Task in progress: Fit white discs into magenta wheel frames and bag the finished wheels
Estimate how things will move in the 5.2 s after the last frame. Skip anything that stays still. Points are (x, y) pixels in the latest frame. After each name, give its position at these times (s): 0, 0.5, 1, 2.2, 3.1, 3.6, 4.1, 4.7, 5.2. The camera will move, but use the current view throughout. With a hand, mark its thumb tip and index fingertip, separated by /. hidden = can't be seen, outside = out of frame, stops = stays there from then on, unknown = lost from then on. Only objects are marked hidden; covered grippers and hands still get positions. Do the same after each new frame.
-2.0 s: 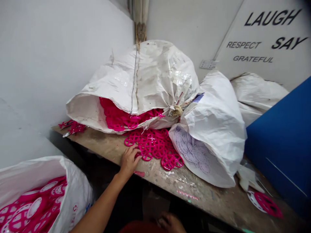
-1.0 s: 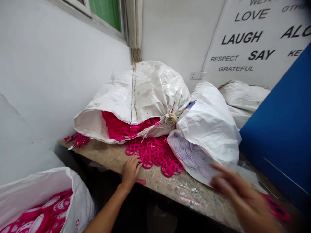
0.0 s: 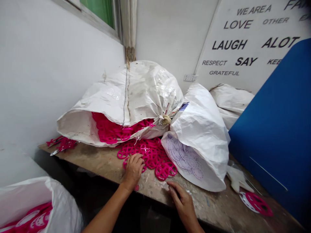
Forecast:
magenta wheel frame: hidden hidden hidden (151, 179) (153, 176) (157, 176) (161, 175) (161, 175) (142, 168)
white slotted disc: hidden hidden hidden hidden hidden (162, 173) (161, 181) (161, 176) (142, 167)
left hand: (143, 164)/(144, 163) (142, 164)/(144, 164) (146, 170)/(145, 169) (150, 180)/(147, 176) (152, 178)/(149, 174) (156, 176)/(155, 169) (158, 177)/(160, 171) (163, 181)/(160, 174) (144, 169)/(141, 167)
right hand: (170, 188)/(167, 184) (170, 188)/(166, 184) (170, 175)/(168, 166) (194, 175)/(191, 170) unknown

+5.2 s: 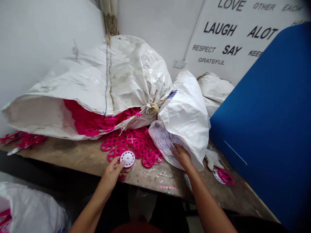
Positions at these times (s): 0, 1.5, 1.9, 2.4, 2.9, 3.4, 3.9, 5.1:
magenta wheel frame: (127, 159) (21, 172) hidden hidden hidden hidden hidden hidden
white slotted disc: (127, 159) (19, 173) hidden hidden hidden hidden hidden hidden
magenta wheel frame: hidden hidden hidden (115, 147) (143, 159) (145, 166) hidden hidden
white slotted disc: hidden hidden (172, 156) (163, 153) (144, 165) (145, 166) hidden hidden
left hand: (128, 161)/(126, 158) (26, 177)/(23, 173) (103, 144)/(101, 137) (121, 145)/(121, 145) (140, 162)/(143, 156) (146, 169)/(143, 162) (67, 181)/(52, 168) (144, 160)/(145, 156)

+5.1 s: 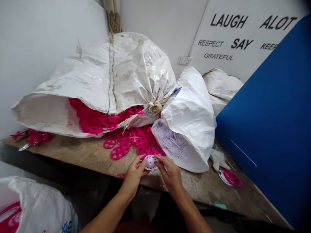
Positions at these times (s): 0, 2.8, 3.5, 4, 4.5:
magenta wheel frame: hidden (144, 163) (145, 164) (113, 171) hidden
white slotted disc: hidden (173, 139) (146, 168) (113, 173) hidden
left hand: (147, 159)/(148, 155) (144, 161)/(141, 157) (144, 167)/(145, 160) (111, 180)/(109, 170) (115, 156)/(116, 151)
right hand: (157, 162)/(154, 156) (176, 141)/(175, 138) (151, 163)/(149, 161) (150, 165)/(148, 158) unknown

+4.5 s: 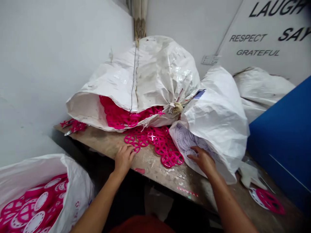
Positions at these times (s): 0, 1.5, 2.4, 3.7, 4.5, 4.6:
magenta wheel frame: (135, 147) (162, 161) (39, 186) hidden hidden hidden
white slotted disc: hidden (162, 167) (38, 185) hidden hidden hidden
magenta wheel frame: (129, 138) (129, 138) (129, 138) (160, 159) hidden hidden
left hand: (134, 151)/(135, 147) (159, 160)/(162, 157) (87, 171)/(75, 158) (160, 160)/(163, 156) unknown

